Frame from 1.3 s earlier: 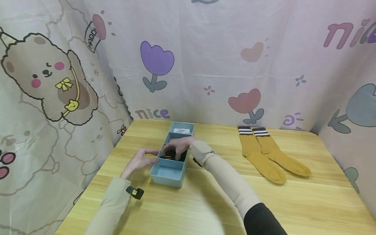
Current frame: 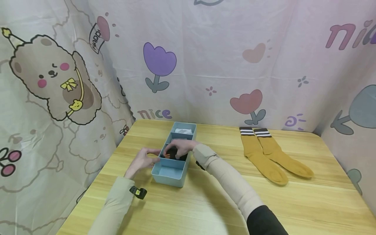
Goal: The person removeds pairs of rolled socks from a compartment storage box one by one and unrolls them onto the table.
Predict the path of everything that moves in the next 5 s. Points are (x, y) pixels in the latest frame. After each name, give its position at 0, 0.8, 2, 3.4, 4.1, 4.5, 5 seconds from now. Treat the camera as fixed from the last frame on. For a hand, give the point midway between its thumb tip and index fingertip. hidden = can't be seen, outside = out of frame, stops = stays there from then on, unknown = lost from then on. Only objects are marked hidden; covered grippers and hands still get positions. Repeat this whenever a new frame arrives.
blue compartment storage box: (175, 155) (169, 154) stops
brown sock with orange trim: (176, 153) (190, 146) (218, 162) (218, 165) stops
brown sock with orange trim: (176, 155) (191, 148) (218, 164) (218, 167) stops
left hand: (156, 156) (150, 157) (202, 160) (205, 164) (210, 169) stops
right hand: (166, 158) (182, 148) (212, 163) (218, 159) stops

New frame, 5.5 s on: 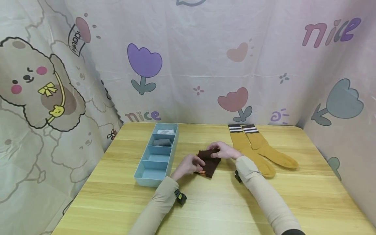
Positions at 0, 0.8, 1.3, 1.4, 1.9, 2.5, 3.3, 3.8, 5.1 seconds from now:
left hand: (200, 170) (199, 170) (198, 172) (198, 172) (197, 173) (197, 174) (197, 174) (197, 176) (197, 179)
right hand: (206, 155) (206, 150) (205, 154) (204, 153) (204, 146) (202, 147) (203, 145) (202, 143) (205, 140)

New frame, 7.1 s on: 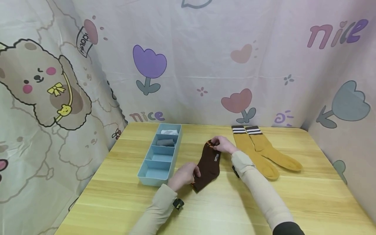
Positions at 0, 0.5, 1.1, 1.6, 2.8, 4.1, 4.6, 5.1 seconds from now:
brown sock with orange trim: (209, 165) (209, 163) (208, 161) (207, 159) (207, 160) (203, 149) (203, 146) (202, 142)
brown sock with orange trim: (209, 167) (209, 165) (208, 163) (207, 161) (207, 161) (203, 152) (202, 150) (194, 140)
left hand: (191, 179) (196, 172) (198, 167) (196, 161) (203, 159) (193, 140) (193, 136) (192, 132)
right hand: (209, 146) (215, 150) (220, 155) (222, 161) (220, 167) (211, 162) (208, 158) (205, 156)

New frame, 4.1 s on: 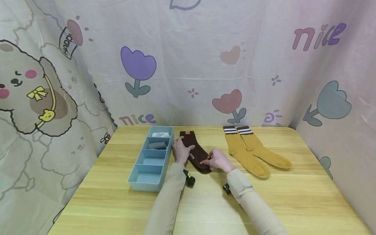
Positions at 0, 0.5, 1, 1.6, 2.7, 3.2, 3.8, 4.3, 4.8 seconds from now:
brown sock with orange trim: (196, 151) (195, 148) (194, 143) (204, 141) (209, 141) stops
brown sock with orange trim: (196, 153) (194, 152) (186, 142) stops
left hand: (185, 142) (185, 138) (184, 134) (195, 132) (199, 142) (198, 141) (199, 139) (193, 139) (163, 144)
right hand: (203, 163) (201, 160) (198, 158) (210, 153) (205, 156) (206, 155) (207, 153) (204, 152) (200, 153)

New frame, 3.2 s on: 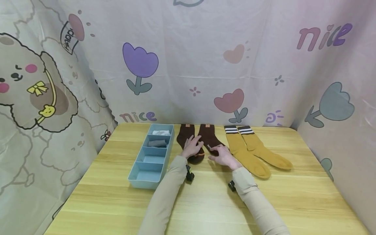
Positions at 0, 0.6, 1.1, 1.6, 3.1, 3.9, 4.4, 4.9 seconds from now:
blue compartment storage box: (152, 157) (152, 157) (152, 157) (152, 157) (152, 157) (153, 163) stops
left hand: (199, 140) (200, 138) (194, 138) (164, 142) (137, 152) (135, 158) stops
right hand: (207, 155) (208, 152) (205, 151) (201, 152) (191, 155) (165, 147) (149, 149) (147, 151)

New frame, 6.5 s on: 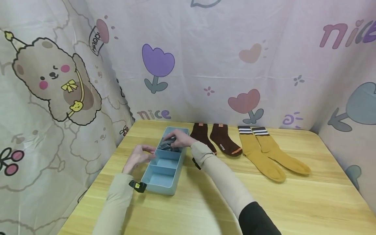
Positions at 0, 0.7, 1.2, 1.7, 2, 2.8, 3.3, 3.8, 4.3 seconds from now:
pair of gray socks: (169, 144) (193, 158) (214, 179) (219, 183) (222, 182) (223, 188) stops
left hand: (151, 155) (166, 152) (203, 175) (208, 178) (212, 185) (216, 195) stops
right hand: (163, 144) (189, 155) (212, 174) (218, 175) (217, 176) (220, 179) (219, 174) stops

